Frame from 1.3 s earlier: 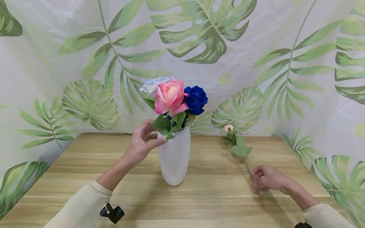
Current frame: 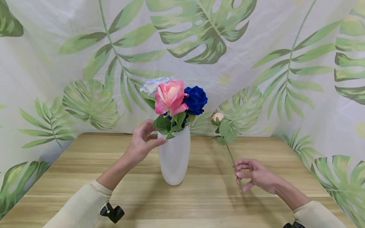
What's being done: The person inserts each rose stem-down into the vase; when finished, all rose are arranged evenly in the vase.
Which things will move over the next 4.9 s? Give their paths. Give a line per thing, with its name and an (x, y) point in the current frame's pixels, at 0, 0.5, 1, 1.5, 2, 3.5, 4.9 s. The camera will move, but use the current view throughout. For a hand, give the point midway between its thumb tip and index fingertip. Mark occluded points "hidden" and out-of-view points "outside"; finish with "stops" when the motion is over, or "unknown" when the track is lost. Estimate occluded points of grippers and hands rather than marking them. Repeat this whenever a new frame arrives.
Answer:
peach rose with green stem: (225, 138) (232, 136) (240, 120) (241, 115) (243, 103) (252, 85) (222, 69)
right hand: (226, 170) (225, 166) (223, 158) (220, 151) (218, 144) (204, 122) (186, 111)

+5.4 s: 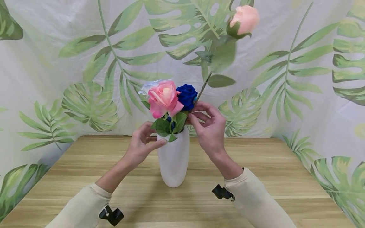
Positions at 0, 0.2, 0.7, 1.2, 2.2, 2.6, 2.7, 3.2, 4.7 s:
peach rose with green stem: (213, 68) (210, 67) (212, 74) (213, 71) (205, 75) (205, 76) (206, 77) (200, 83) (200, 82)

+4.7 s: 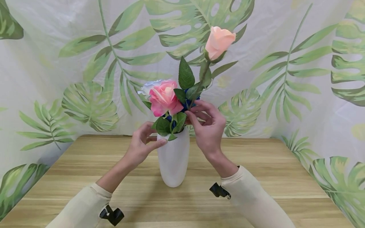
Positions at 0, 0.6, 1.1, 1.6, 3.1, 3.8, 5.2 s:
peach rose with green stem: (201, 82) (200, 87) (198, 86) (199, 86) (192, 89) (198, 95) (195, 98)
right hand: (183, 108) (181, 115) (184, 108) (185, 107) (178, 115) (185, 112) (182, 112)

